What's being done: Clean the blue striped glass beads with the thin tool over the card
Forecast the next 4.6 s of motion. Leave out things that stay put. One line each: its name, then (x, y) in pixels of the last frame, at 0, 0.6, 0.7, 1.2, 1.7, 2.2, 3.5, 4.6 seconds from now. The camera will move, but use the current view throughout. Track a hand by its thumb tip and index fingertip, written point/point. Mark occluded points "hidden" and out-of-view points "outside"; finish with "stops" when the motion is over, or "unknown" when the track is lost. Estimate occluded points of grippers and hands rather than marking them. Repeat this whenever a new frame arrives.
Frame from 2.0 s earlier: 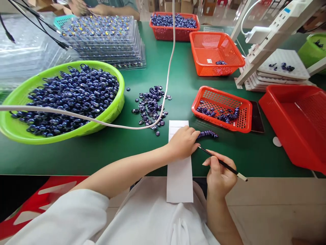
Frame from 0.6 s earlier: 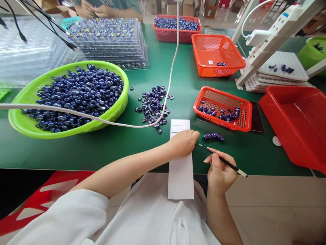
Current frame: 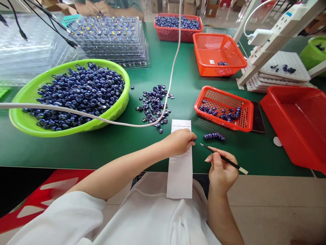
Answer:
black tweezers with a pale end: (224, 159) (205, 155) (207, 152) (215, 148) (214, 148) (214, 148) (223, 153) (216, 159)
white lined card: (180, 159) (187, 156) (189, 154) (191, 151) stops
blue striped glass bead: (194, 141) hidden hidden hidden hidden hidden (193, 141) (193, 148)
left hand: (192, 142)/(194, 141) (182, 141)/(185, 141) (184, 138)/(187, 138) (184, 146)/(189, 146) (184, 152)/(186, 152) (183, 152)/(187, 152) (191, 143)/(191, 144) (194, 154)/(199, 144)
right hand: (216, 152)/(217, 152) (196, 156)/(195, 153) (199, 151)/(199, 149) (206, 147)/(206, 146) (204, 145)/(205, 146) (204, 146)/(205, 147) (215, 148)/(218, 149) (207, 158)/(209, 155)

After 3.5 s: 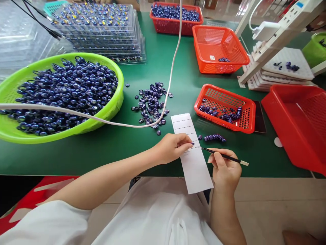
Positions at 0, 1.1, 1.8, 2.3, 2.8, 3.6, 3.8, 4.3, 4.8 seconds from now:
black tweezers with a pale end: (225, 157) (218, 164) (219, 160) (227, 164) (223, 163) (220, 162) (219, 162) (216, 166) (218, 163)
blue striped glass bead: (193, 144) (193, 152) (194, 151) (194, 148) stops
left hand: (191, 146)/(191, 147) (194, 157)/(200, 146) (194, 154)/(199, 148) (194, 152)/(198, 146) (193, 152)/(197, 146) (193, 152)/(197, 146) (193, 152)/(197, 146) (191, 150)/(195, 145) (190, 151)/(196, 146)
right hand: (216, 152)/(219, 152) (208, 163)/(210, 159) (211, 160)/(213, 156) (215, 157)/(218, 158) (210, 156)/(213, 155) (208, 157)/(211, 154) (206, 158)/(209, 155) (205, 161)/(205, 158) (206, 159)/(208, 155)

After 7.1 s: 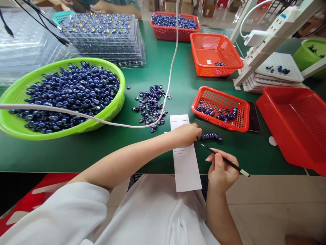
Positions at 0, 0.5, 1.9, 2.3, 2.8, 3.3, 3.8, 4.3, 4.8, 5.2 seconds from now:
black tweezers with a pale end: (226, 160) (208, 152) (219, 156) (222, 155) (221, 156) (214, 158) (212, 160) stops
left hand: (196, 138)/(198, 137) (174, 150)/(179, 152) (178, 151)/(179, 149) (191, 146)/(190, 147) (189, 148)/(190, 138) (189, 149)/(193, 142) stops
right hand: (218, 154)/(220, 154) (199, 150)/(200, 150) (208, 151)/(210, 152) (215, 150)/(217, 151) (212, 150)/(215, 151) (203, 154)/(205, 152) (200, 155)/(202, 153) stops

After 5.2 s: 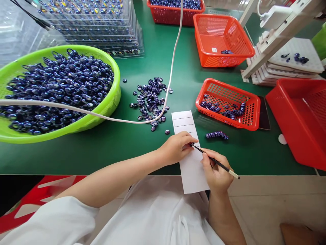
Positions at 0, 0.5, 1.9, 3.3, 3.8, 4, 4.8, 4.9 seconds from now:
black tweezers with a pale end: (216, 161) (217, 162) (216, 158) (239, 163) (217, 158) (211, 153) stops
left hand: (191, 147)/(198, 143) (192, 148)/(198, 145) (193, 148)/(198, 144) (206, 141)/(210, 131) (178, 152)/(184, 151) (176, 157)/(184, 155) (178, 158)/(185, 155) (178, 158)/(185, 155)
right hand: (203, 156)/(206, 153) (204, 156)/(207, 153) (206, 154)/(206, 150) (231, 155)/(233, 155) (206, 154)/(206, 152) (200, 151)/(201, 152) stops

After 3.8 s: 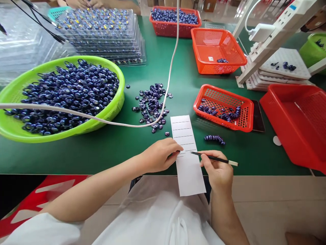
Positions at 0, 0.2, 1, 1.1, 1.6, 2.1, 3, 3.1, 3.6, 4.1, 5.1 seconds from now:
black tweezers with a pale end: (214, 158) (209, 154) (207, 155) (208, 155) (206, 154) (219, 157) (221, 157) (220, 158) (217, 158) (216, 157) (213, 160)
blue striped glass bead: hidden hidden hidden hidden hidden (178, 152) (191, 146) stops
left hand: (177, 152)/(183, 152) (175, 157)/(183, 156) (177, 159)/(183, 156) (177, 159)/(183, 156) (176, 159)/(183, 156) (177, 154)/(184, 152) (192, 150)/(195, 145) (192, 150)/(195, 145) (192, 150)/(195, 146) (191, 149)/(194, 145) (189, 147)/(193, 144)
right hand: (204, 154)/(203, 153) (198, 151)/(199, 152) (197, 153)/(198, 153) (198, 153)/(199, 153) (197, 153)/(198, 152) (208, 153)/(209, 154) (210, 153)/(211, 152) (209, 153)/(210, 152) (207, 153)/(207, 151) (205, 154)/(205, 151) (202, 156)/(202, 152)

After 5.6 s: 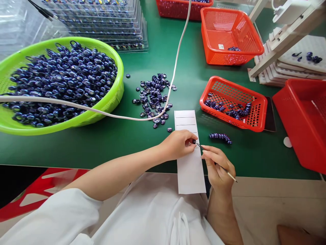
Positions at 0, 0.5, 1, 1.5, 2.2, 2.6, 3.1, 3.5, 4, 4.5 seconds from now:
black tweezers with a pale end: (216, 162) (219, 161) (218, 158) (218, 160) (244, 170) (244, 170) (235, 160) (210, 152) (209, 151) (209, 155)
left hand: (193, 145)/(197, 141) (192, 144)/(197, 141) (193, 145)/(197, 142) (193, 145)/(198, 141) (206, 142)/(211, 133) (211, 140)/(212, 135) (189, 144)/(190, 145) (176, 154)/(183, 153) stops
right hand: (206, 157)/(204, 154) (207, 156)/(207, 151) (207, 154)/(206, 148) (208, 154)/(207, 148) (235, 161)/(237, 161) (235, 162)/(238, 161) (226, 154)/(227, 153) (199, 149)/(200, 150) (198, 148)/(199, 149) (199, 152)/(199, 151)

